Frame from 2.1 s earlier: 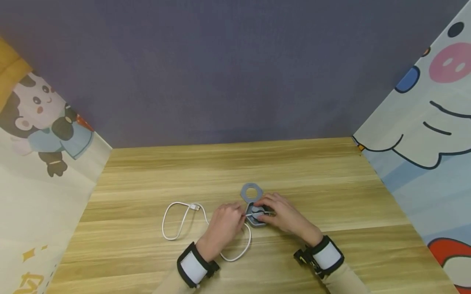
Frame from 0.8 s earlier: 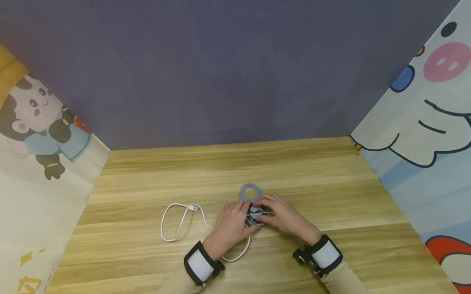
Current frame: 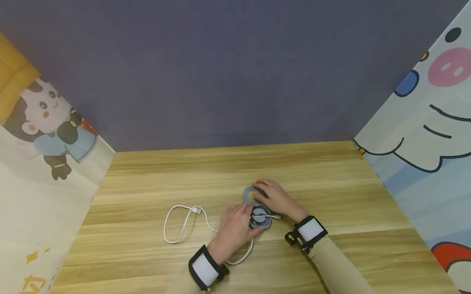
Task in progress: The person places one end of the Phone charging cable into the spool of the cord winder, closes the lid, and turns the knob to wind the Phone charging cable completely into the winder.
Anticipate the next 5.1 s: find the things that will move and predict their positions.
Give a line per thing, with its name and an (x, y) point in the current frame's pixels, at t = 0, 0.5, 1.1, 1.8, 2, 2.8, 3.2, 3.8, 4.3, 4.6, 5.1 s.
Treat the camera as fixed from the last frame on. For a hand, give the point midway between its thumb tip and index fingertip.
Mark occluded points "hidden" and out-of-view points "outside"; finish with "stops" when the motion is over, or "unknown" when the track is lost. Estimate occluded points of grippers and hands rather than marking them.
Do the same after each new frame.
right hand: (255, 189) (253, 191) (253, 192) (255, 191) (255, 192) (257, 186) (258, 184) (260, 192) (262, 200) (264, 204) (266, 213)

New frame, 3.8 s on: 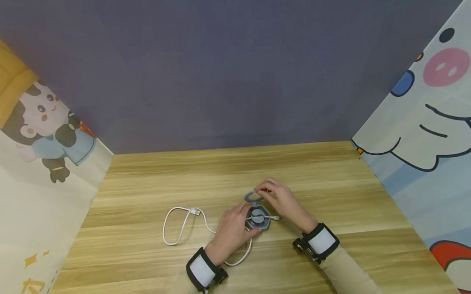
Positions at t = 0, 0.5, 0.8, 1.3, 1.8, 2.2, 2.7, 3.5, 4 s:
right hand: (258, 193) (261, 200) (263, 204) (264, 214) (264, 220) (264, 226) (263, 232) stops

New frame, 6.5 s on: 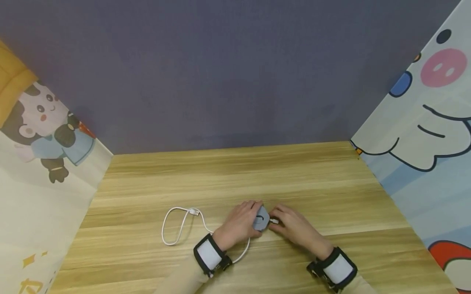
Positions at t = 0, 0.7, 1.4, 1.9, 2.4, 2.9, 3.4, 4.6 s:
grey hexagonal cord winder: (261, 218) (256, 214) (249, 211) (244, 210) (244, 211) (243, 211) (242, 211) (237, 210)
white phone charging cable: (202, 214) (202, 215) (201, 215) (231, 257) (231, 256) (231, 256) (231, 255) (264, 205)
left hand: (264, 220) (261, 215) (257, 212) (253, 211) (252, 212) (252, 212) (250, 212) (245, 210)
right hand: (270, 224) (269, 220) (265, 215) (263, 213) (263, 213) (265, 213) (268, 212) (280, 207)

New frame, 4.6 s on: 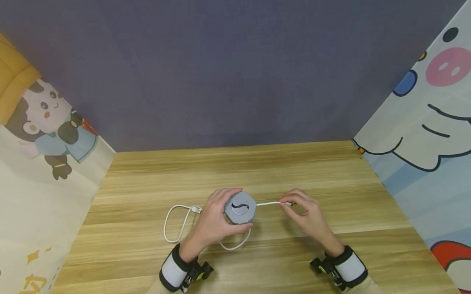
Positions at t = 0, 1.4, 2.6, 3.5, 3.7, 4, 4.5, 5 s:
white phone charging cable: (266, 203) (264, 210) (238, 240) (265, 197) stops
right hand: (283, 206) (273, 211) (265, 202) (276, 200) (276, 199) (280, 199) (283, 198) (288, 198)

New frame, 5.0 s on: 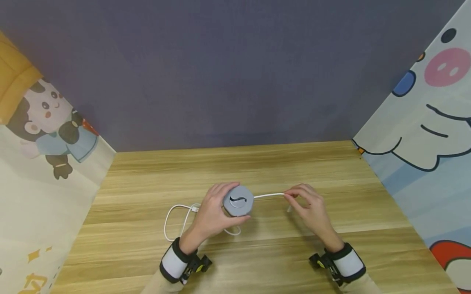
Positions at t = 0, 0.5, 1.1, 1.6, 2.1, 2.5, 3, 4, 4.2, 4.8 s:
white phone charging cable: (268, 194) (268, 193) (263, 203) (260, 201) (260, 200) (261, 200) (262, 200) (265, 196) stops
right hand: (288, 198) (289, 197) (275, 202) (262, 205) (264, 203) (269, 203) (273, 202) (284, 200) (284, 198) (289, 197)

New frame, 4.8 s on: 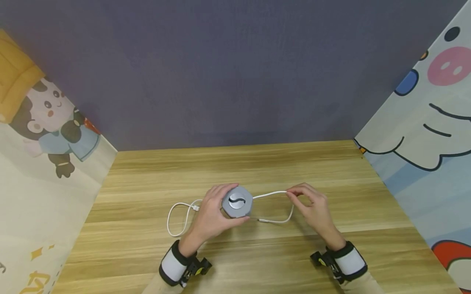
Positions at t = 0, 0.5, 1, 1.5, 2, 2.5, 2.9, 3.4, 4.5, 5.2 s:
white phone charging cable: (269, 194) (265, 200) (262, 201) (259, 202) (260, 200) stops
right hand: (290, 196) (281, 208) (269, 207) (261, 206) (267, 205) (272, 202) (275, 202) (277, 201) (284, 198) (280, 206)

